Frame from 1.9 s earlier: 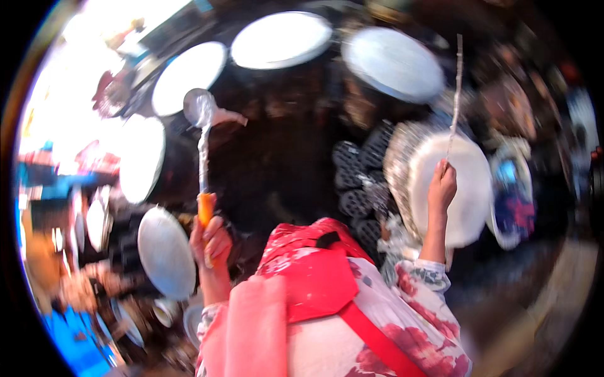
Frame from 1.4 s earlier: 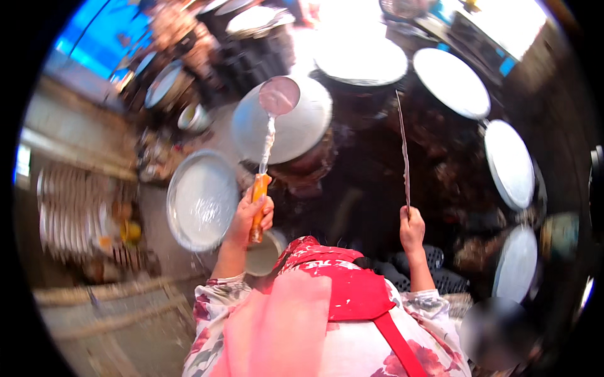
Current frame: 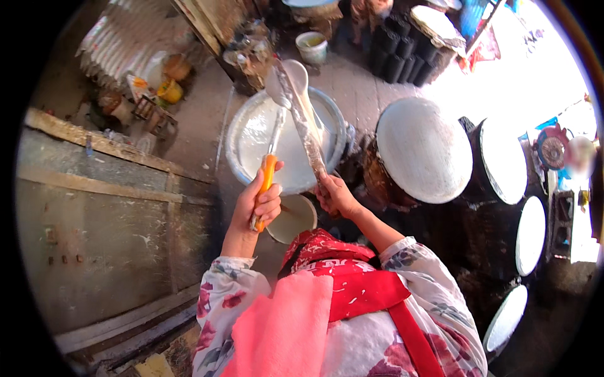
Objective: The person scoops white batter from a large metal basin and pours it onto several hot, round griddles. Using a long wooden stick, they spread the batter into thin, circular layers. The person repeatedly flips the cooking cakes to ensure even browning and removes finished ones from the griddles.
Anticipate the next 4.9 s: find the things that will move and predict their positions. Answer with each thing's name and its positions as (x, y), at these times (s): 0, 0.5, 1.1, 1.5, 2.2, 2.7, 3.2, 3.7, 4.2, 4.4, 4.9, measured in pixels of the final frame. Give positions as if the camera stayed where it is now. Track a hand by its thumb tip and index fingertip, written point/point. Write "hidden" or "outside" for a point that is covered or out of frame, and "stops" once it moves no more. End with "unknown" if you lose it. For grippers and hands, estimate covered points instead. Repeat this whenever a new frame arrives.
metal ladle with orange handle: (275, 139) (248, 158) (230, 100) (218, 92) (238, 148) (252, 131) (324, 112) (462, 146) (443, 163) (439, 148) (411, 124)
long flat wooden spreading stick: (304, 132) (306, 134) (390, 138) (390, 142) (376, 146) (382, 149) (414, 155) (458, 190) (450, 192) (450, 172) (459, 172)
left hand: (257, 170)/(282, 165) (259, 179)/(261, 181) (225, 143)/(244, 130) (206, 122)/(229, 112) (229, 163)/(246, 156) (262, 151)/(269, 152) (307, 127)/(326, 132) (447, 150)/(455, 159) (426, 187)/(429, 168) (420, 172)/(425, 150) (397, 150)/(401, 127)
right hand: (323, 172)/(319, 190) (338, 186)/(339, 193) (396, 190)/(389, 202) (402, 188)/(396, 201) (396, 189)/(391, 203) (400, 195)/(395, 209) (413, 199)/(407, 205) (440, 221)/(435, 227) (425, 220)/(423, 221) (428, 204)/(426, 207) (441, 203)/(438, 206)

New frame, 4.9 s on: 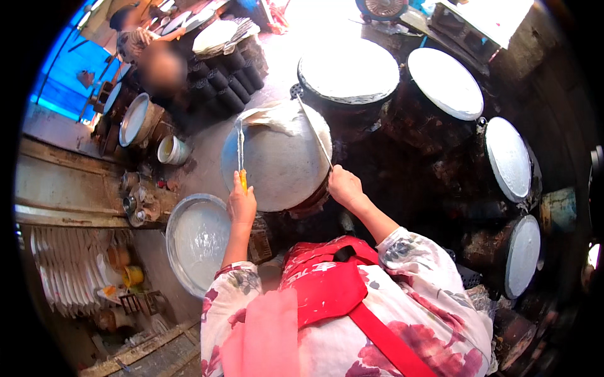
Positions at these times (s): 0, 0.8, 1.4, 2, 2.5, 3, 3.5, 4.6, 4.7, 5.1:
metal ladle with orange handle: (241, 158) (229, 188) (226, 216) (218, 222) (222, 239) (252, 236) (225, 224) (234, 218) (236, 218) (240, 204)
long flat wooden spreading stick: (316, 134) (279, 140) (280, 118) (265, 162) (265, 128) (299, 174) (296, 202) (304, 172) (309, 178) (289, 111)
left hand: (253, 187)/(237, 169) (244, 221)/(225, 207) (251, 259)/(229, 248) (253, 258)/(239, 250) (257, 269)/(247, 261) (275, 265)/(263, 258) (249, 254)/(239, 242) (246, 246)/(248, 239) (248, 248)/(250, 241) (250, 232)/(256, 231)
right hand: (330, 174)/(332, 177) (311, 168)/(313, 169) (317, 139)/(317, 137) (319, 154)/(316, 152) (316, 123)/(315, 123) (354, 156)/(356, 153) (323, 219)/(324, 216) (342, 192)/(348, 193) (353, 196)/(359, 196) (324, 130)/(327, 132)

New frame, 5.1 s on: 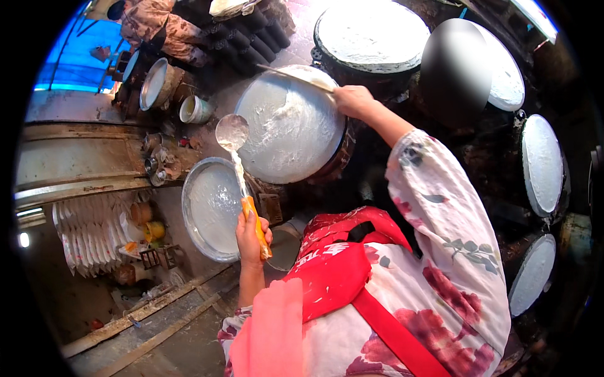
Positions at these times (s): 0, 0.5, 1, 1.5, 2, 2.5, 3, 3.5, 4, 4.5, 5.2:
metal ladle with orange handle: (241, 181) (247, 189) (246, 189) (248, 188) (249, 188) (225, 199) (205, 230) (220, 208) (319, 144) (490, 94) (474, 93)
long flat wooden spreading stick: (300, 79) (303, 119) (296, 119) (344, 99) (297, 142) (233, 144) (309, 134) (288, 201) (481, 107) (557, 210) (590, 168)
thin round white pancake: (543, 164) (543, 164) (543, 164) (543, 164) (543, 164) (543, 164) (543, 164) (543, 164) (543, 164) (533, 164) (547, 149)
left hand: (249, 211)/(256, 208) (252, 214)/(260, 211) (251, 214)/(258, 211) (252, 211)/(257, 206) (250, 208)/(258, 204) (221, 220)/(232, 210) (205, 255)/(215, 241) (209, 233)/(226, 223) (279, 175)/(313, 171) (472, 97)/(483, 111) (451, 89)/(464, 104)
right hand: (338, 101)/(342, 102) (340, 151)/(343, 154) (340, 131)/(340, 131) (369, 145)/(373, 144) (323, 172)/(329, 174) (293, 187)/(297, 186) (331, 164)/(339, 166) (334, 224)/(345, 222) (481, 165)/(482, 170) (544, 213)/(539, 220) (576, 167)/(574, 172)

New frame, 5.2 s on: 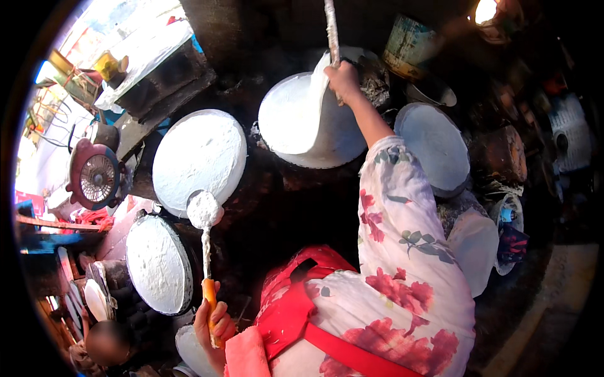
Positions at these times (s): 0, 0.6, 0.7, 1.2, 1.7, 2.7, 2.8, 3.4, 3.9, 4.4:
metal ladle with orange handle: (207, 264) (207, 279) (207, 281) (257, 250) (300, 187) (336, 120) (335, 120) (285, 104) (255, 124) (242, 142)
long flat wooden spreading stick: (333, 38) (294, 37) (333, 36) (572, 226) (468, 211) (359, 143) (357, 141) (323, 111) (345, 101) (309, 108)
thin round white pancake: (297, 108) (266, 86) (279, 99) (507, 254) (475, 262) (474, 250) stops
left hand: (202, 300)/(215, 284) (202, 310)/(215, 295) (202, 312)/(215, 297) (234, 274)/(254, 268) (279, 209)/(302, 208) (326, 153)/(320, 135) (324, 152)/(319, 132) (278, 137)/(271, 115) (255, 159)/(243, 139) (245, 185)/(230, 170)
right hand: (326, 67)/(331, 71) (274, 57)/(278, 63) (309, 62)/(309, 64) (549, 242)/(547, 237) (456, 249)/(460, 248) (352, 181)/(353, 178) (350, 180)/(351, 177) (331, 155)/(332, 152) (347, 143)/(347, 142) (342, 141)/(340, 141)

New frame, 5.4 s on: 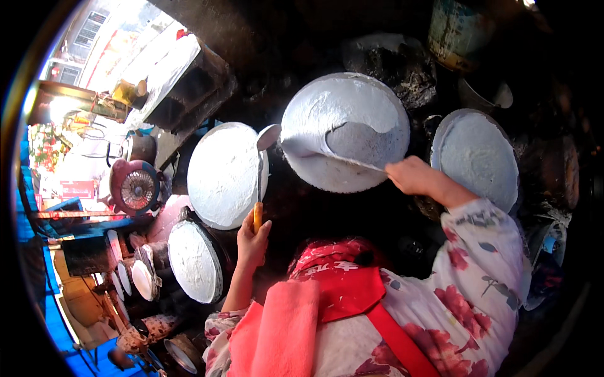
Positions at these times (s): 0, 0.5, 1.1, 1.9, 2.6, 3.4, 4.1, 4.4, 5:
metal ladle with orange handle: (260, 181) (277, 209) (249, 197) (268, 193) (281, 202) (283, 202) (275, 185) (276, 180) (263, 187)
long flat wooden spreading stick: (344, 159) (383, 185) (344, 176) (356, 187) (389, 106) (383, 133) (403, 151) (352, 157) (284, 138)
left hand: (270, 224)/(260, 208) (290, 256)/(274, 237) (262, 244)/(254, 226) (272, 230)/(273, 217) (281, 235)/(285, 229) (282, 232)/(287, 225) (271, 216)/(274, 216) (274, 204)/(276, 205) (255, 206)/(269, 202)
right hand: (392, 176)/(396, 175) (410, 234)/(414, 232) (346, 224)/(348, 226) (380, 222)/(383, 223) (397, 146)/(399, 151) (390, 178)/(391, 178) (399, 200)/(403, 202) (358, 195)/(362, 199) (317, 199)/(325, 201)

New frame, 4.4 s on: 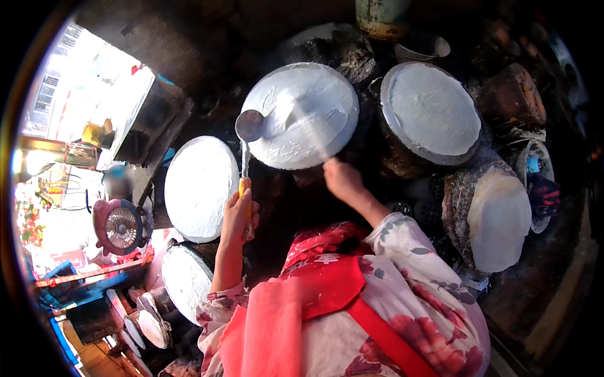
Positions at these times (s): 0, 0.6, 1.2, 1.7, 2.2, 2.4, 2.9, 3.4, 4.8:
metal ladle with orange handle: (245, 168) (235, 177) (210, 173) (207, 193) (222, 179) (234, 174) (259, 179) (314, 148) (268, 375)
long flat wooden spreading stick: (311, 134) (244, 129) (307, 97) (312, 144) (328, 148) (319, 189) (363, 81) (587, 184) (274, 278)
thin round white pancake: (431, 110) (431, 110) (431, 110) (431, 110) (431, 110) (431, 110) (439, 109) (530, 143) hidden
left hand: (249, 190)/(251, 192) (232, 196)/(244, 191) (209, 198)/(223, 187) (205, 218)/(218, 204) (216, 206)/(232, 193) (223, 201)/(242, 187) (250, 211)/(265, 196) (297, 177)/(312, 170) outside/(287, 369)
right hand: (328, 167)/(333, 171) (289, 177)/(297, 177) (328, 139)/(330, 141) (335, 169)/(338, 167) (356, 184)/(363, 185) (368, 201)/(374, 198) (397, 117)/(397, 116) (565, 190)/(561, 183) (327, 263)/(329, 257)

